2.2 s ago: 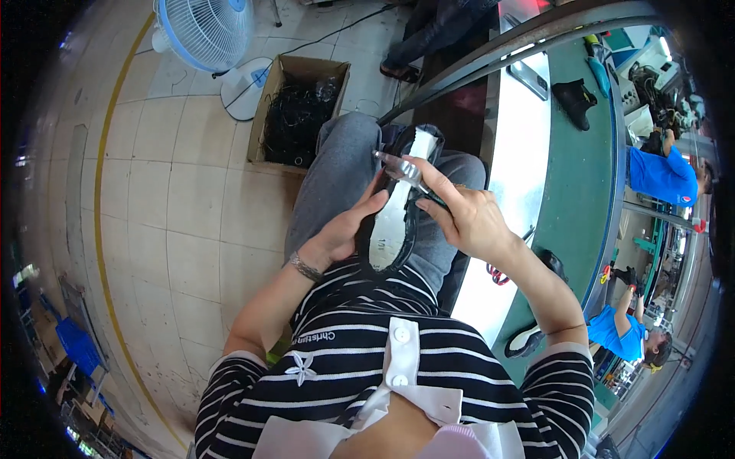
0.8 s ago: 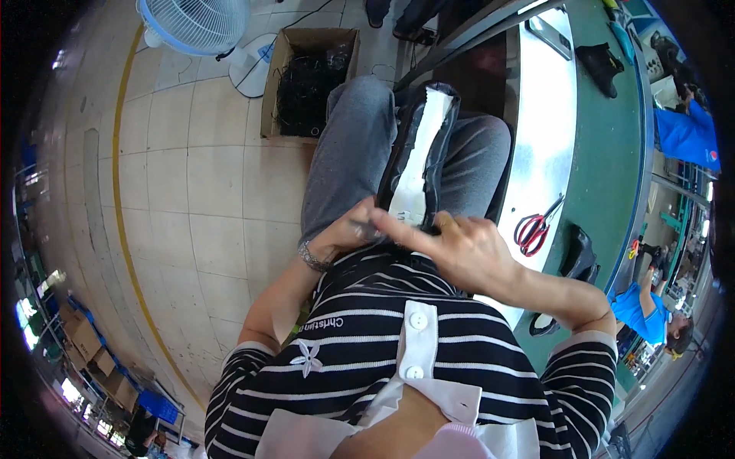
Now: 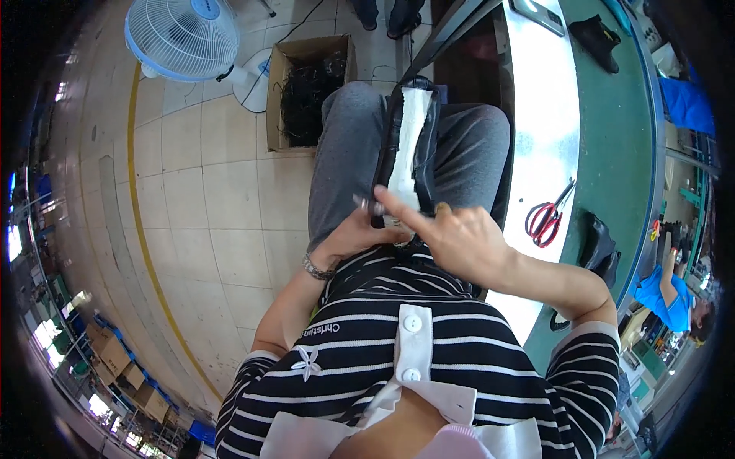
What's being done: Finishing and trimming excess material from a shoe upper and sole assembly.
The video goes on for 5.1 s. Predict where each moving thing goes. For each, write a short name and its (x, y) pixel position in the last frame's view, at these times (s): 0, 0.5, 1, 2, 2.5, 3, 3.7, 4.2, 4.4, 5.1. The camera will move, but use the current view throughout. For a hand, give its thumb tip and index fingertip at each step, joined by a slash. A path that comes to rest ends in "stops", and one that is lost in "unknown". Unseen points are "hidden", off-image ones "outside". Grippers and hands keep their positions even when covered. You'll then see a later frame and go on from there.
black ankle boot with white insole: (407, 163) (406, 163) (368, 153) (481, 157) (456, 161) (466, 188) (400, 158) (413, 151) (413, 149) (405, 159)
green-handled lasting pliers: (385, 212) (399, 197) (540, 159) (561, 177) (561, 177) (561, 177) (558, 157) (455, 183) (437, 164) (425, 141)
left hand: (398, 238)/(397, 210) (408, 241)/(412, 213) (335, 175)/(348, 186) (456, 136)/(435, 45) (461, 121)/(431, 45) (401, 233)/(436, 170) (408, 188)/(390, 158) (426, 221)/(419, 197) (426, 220)/(419, 200) (413, 219)/(409, 192)
right hand: (425, 230)/(378, 196) (426, 211)/(392, 173) (524, 168)/(549, 156) (485, 267)/(507, 190) (451, 253)/(487, 183) (538, 186)/(489, 175) (571, 158)/(558, 140) (483, 159)/(450, 177) (473, 128)/(449, 155) (415, 166)/(405, 121)

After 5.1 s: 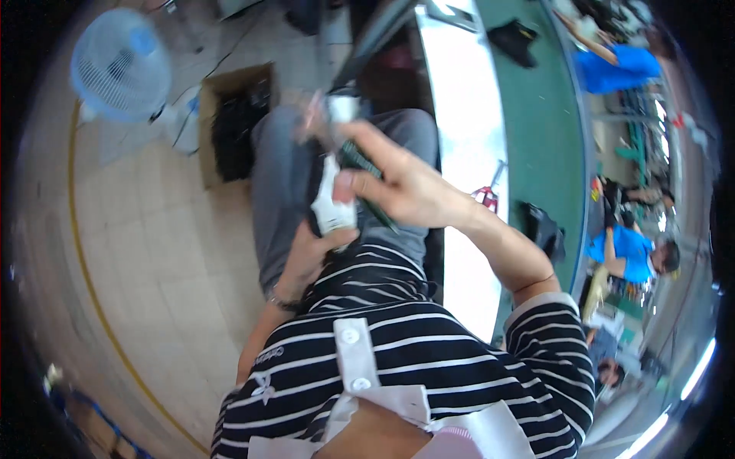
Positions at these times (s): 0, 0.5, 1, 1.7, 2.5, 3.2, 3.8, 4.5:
black ankle boot with white insole: (335, 178) (367, 165) (371, 150) (373, 167) (373, 128) (364, 164) (366, 168) (355, 176)
green-handled lasting pliers: (350, 155) (366, 218) (334, 202) (353, 197) (355, 133) (331, 176) (337, 206) (336, 262)
left hand: (352, 235)/(345, 209) (360, 236)/(362, 208) (358, 226)/(358, 199) (319, 185)/(353, 190) (343, 157)/(365, 159) (334, 200)/(348, 191) (349, 238)/(354, 207) (348, 248)/(351, 226)
right hand: (345, 181)/(330, 139) (373, 238)/(357, 190) (409, 196)/(327, 187) (408, 184)/(341, 190) (386, 153)/(363, 120) (370, 187)/(313, 157) (380, 211)/(329, 185) (373, 258)/(312, 263)

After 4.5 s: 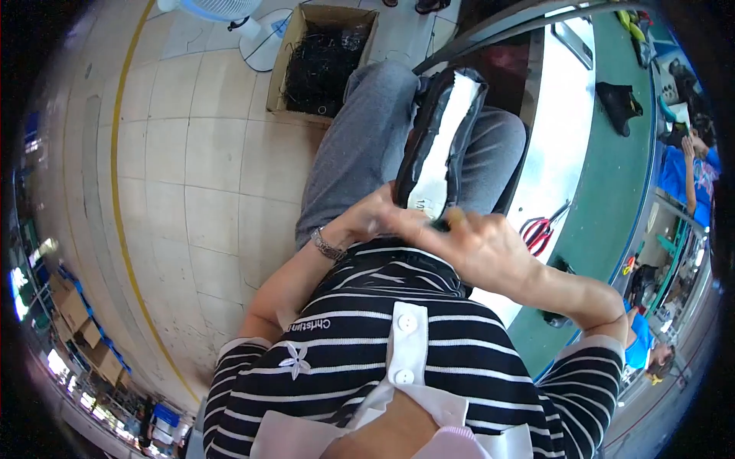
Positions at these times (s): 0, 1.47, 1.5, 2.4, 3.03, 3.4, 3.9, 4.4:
black ankle boot with white insole: (440, 149) (578, 196) (583, 201) (601, 222) stops
black ankle boot with white insole: (618, 107) (618, 107) (618, 107) (616, 125) (567, 201) (450, 164) (412, 153) (440, 145)
green-handled lasting pliers: (408, 227) (562, 189) (562, 189) (562, 189) (562, 189) (558, 177) (558, 181) (497, 132)
left hand: (418, 217)/(427, 197) (471, 163)/(481, 118) (455, 152)/(463, 114) (391, 148)/(393, 114) (505, 244)/(545, 154) (425, 229)/(435, 135) (415, 129)/(415, 138) (458, 95)/(445, 64)
right hand: (441, 238)/(386, 220) (590, 213)/(588, 206) (597, 216)/(596, 212) (617, 120)/(613, 121) (638, 169)/(624, 165) (536, 174)/(557, 172) (561, 186)/(551, 181) (500, 140)/(490, 110)

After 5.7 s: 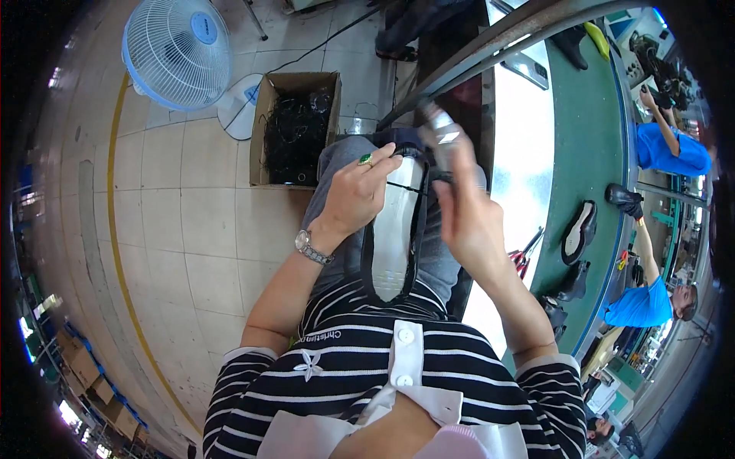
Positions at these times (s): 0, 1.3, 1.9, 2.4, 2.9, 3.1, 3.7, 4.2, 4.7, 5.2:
black ankle boot with white insole: (395, 218) (393, 223) (402, 221) (402, 224) (398, 217) (405, 215) (404, 218) (400, 221) (432, 185) (450, 161)
green-handled lasting pliers: (443, 143) (502, 207) (502, 207) (502, 207) (502, 207) (502, 207) (502, 207) (502, 207) (502, 207) (500, 198)
red-handled scissors: (523, 257) (478, 283) (452, 262) (511, 259) (508, 265) stops
thin black band: (404, 187) (404, 187) (404, 187) (419, 187) hidden hidden hidden hidden (247, 112) hidden
left hand: (382, 170)/(397, 162) (388, 229)/(358, 190) (400, 223)/(358, 179) (423, 192)/(420, 184) (408, 197)/(408, 182) (418, 207)/(413, 191) (417, 195)/(409, 190) (414, 203)/(402, 198) (269, 127)/(247, 116) (470, 159)/(468, 129)
right hand: (443, 186)/(461, 132) (488, 312)/(456, 271) (451, 259)/(441, 275) (506, 260)/(513, 265) (505, 230)/(516, 223) (427, 261)/(438, 218) (405, 274)/(425, 220) (399, 275)/(422, 221) (486, 209)/(497, 194) (497, 203)/(516, 192)

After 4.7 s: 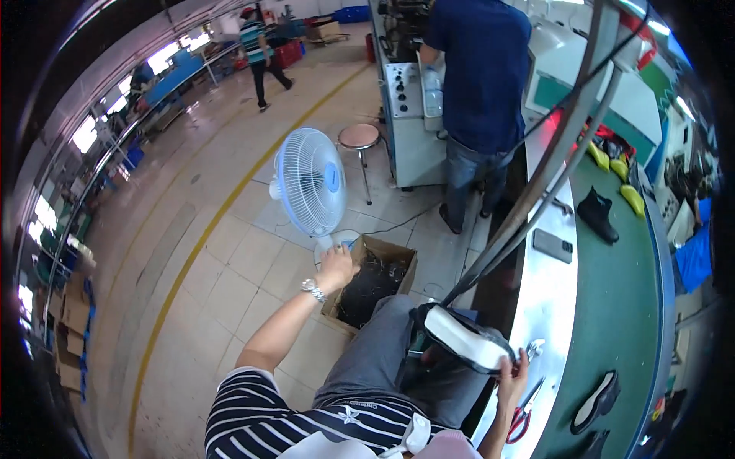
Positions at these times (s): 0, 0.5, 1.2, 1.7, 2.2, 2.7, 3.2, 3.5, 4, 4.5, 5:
black ankle boot with white insole: (463, 340) (476, 317) (472, 327) (468, 326) (469, 326) (470, 324) (470, 325) (466, 327) (472, 322) (467, 322) (461, 329)
green-handled lasting pliers: (528, 356) (526, 362) (509, 347) (508, 340) (513, 330) (503, 325) (500, 321) (492, 329) (484, 321) (476, 316) (482, 322)
left hand: (357, 264)/(346, 251) (490, 314)/(494, 294) (474, 351)/(487, 304) (470, 345)/(485, 316) (473, 347)/(486, 319) (473, 341)/(484, 320) (473, 344)/(480, 322) (457, 340)/(469, 316) (460, 337)/(471, 316) (438, 338)/(449, 307) (432, 338)/(449, 292)
right hand: (503, 361)/(517, 351) (521, 365)/(540, 354) (505, 354)/(510, 328) (511, 360)/(516, 329) (506, 342)/(520, 318) (498, 341)/(512, 312) (492, 343)/(512, 309) (491, 351)/(504, 313) (485, 340)/(499, 308) (469, 335)/(490, 303) (480, 340)/(491, 310)

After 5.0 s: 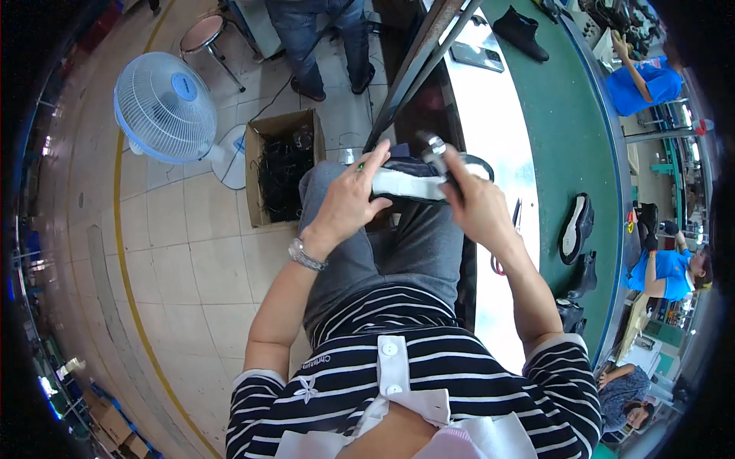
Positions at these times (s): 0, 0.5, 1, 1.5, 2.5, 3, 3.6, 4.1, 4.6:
black ankle boot with white insole: (419, 181) (361, 221) (377, 227) (380, 226) (366, 225) (384, 236) (391, 242) (392, 242) (388, 235)
green-handled lasting pliers: (442, 164) (432, 231) (389, 240) (393, 251) (366, 172) (391, 190) (396, 211) (389, 234) (412, 264)
left hand: (387, 204)/(385, 142) (344, 219)/(334, 220) (349, 240)/(347, 248) (366, 255)/(358, 226) (368, 215)/(364, 189) (380, 221)/(374, 194) (394, 240)/(385, 193) (396, 264)/(382, 210) (356, 245)/(373, 219)
right hand: (448, 187)/(447, 146) (430, 249)/(424, 208) (410, 262)/(384, 224) (412, 267)/(378, 235) (387, 191)/(359, 153) (414, 209)/(379, 174) (419, 222)/(380, 194) (411, 252)/(384, 220) (448, 256)/(380, 271)

